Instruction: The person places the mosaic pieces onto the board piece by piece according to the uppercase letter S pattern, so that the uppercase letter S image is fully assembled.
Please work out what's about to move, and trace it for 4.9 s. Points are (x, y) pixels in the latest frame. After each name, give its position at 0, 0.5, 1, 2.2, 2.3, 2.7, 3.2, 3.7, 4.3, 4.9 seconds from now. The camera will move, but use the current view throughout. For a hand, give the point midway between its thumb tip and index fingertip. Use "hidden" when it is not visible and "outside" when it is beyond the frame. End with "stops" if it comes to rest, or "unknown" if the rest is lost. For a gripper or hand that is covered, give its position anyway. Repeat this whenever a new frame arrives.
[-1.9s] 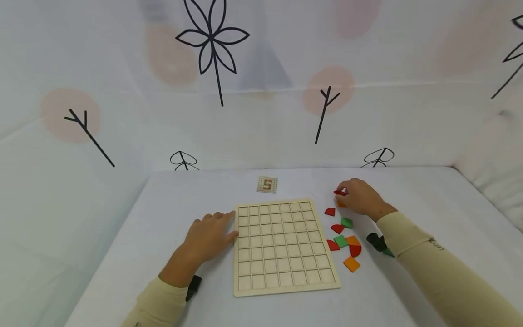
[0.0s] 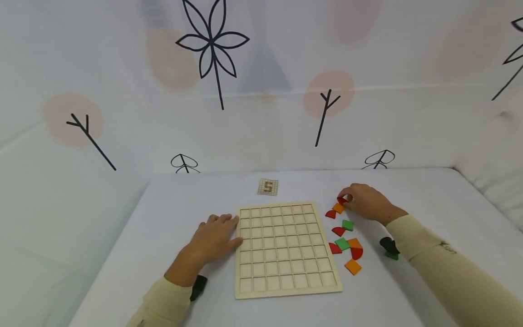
red quarter-circle tile: (342, 200) (346, 197) (328, 199) (295, 204) (294, 205) (294, 213) (294, 219) stops
left hand: (247, 230) (247, 229) (248, 230) (249, 229) (249, 227) (249, 227) (249, 226) (253, 215) (249, 214) (249, 216)
right hand: (350, 205) (351, 203) (335, 203) (301, 206) (300, 208) (299, 215) (299, 221) stops

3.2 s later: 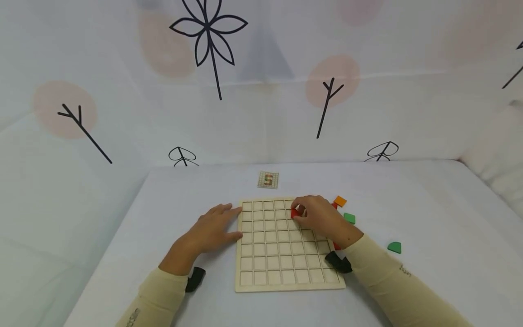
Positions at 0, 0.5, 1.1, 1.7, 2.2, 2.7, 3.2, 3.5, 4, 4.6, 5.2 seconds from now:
left hand: (249, 221) (253, 209) (249, 208) (249, 211) (251, 215) stops
right hand: (300, 216) (300, 216) (299, 216) (299, 218) (301, 220) (299, 221) (308, 208) (323, 196) (341, 194) (346, 201) (345, 206)

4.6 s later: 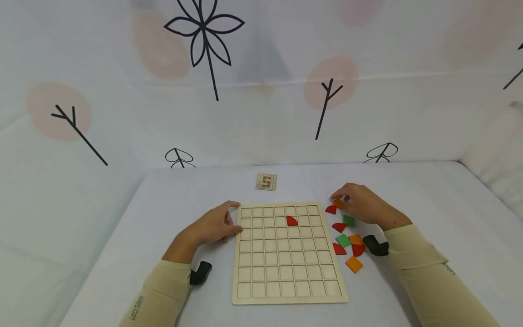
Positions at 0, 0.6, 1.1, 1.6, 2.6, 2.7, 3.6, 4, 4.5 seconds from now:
orange square tile: (339, 203) (340, 203) (341, 203) (341, 203) (327, 195) (321, 196) (292, 181) (283, 196) (279, 210)
right hand: (345, 203) (344, 208) (346, 208) (346, 208) (333, 201) (328, 200) (297, 184) (287, 200) (283, 213)

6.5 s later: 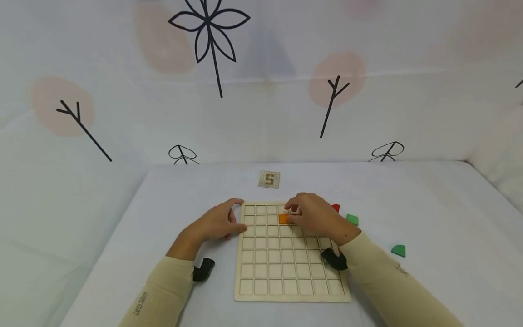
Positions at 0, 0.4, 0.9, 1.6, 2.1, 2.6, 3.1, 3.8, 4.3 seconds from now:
red quarter-circle tile: (335, 208) (335, 208) (335, 208) (335, 208) (335, 208) (335, 208) (334, 206) (317, 204) (294, 202)
right hand: (293, 216) (312, 210) (334, 202) (341, 205) (342, 210) (343, 211) (343, 210) (327, 208) (303, 208)

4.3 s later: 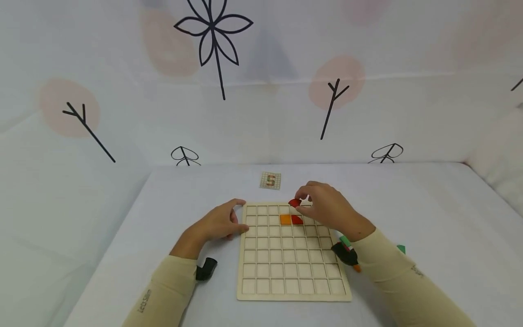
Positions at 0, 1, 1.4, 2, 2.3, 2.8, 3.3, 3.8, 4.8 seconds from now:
red quarter-circle tile: (295, 203) (271, 215) (272, 218) stops
right hand: (304, 208) (279, 218) (280, 221) (282, 223) (282, 223) (283, 215) (313, 197) (347, 204) (355, 221)

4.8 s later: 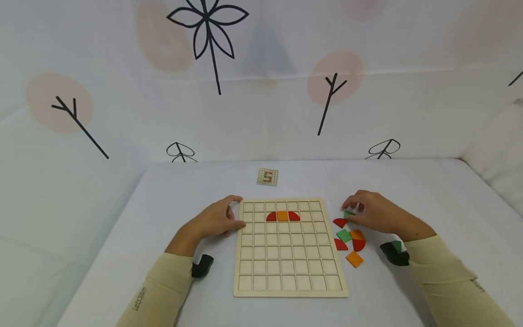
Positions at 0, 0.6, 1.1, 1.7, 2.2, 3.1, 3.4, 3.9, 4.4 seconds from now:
green square tile: (350, 215) (350, 215) (349, 214) (346, 212) (339, 208) (301, 201) (290, 198) (277, 196) (273, 215)
right hand: (352, 218) (353, 219) (352, 219) (349, 217) (343, 214) (306, 207) (295, 203) (281, 201) (277, 219)

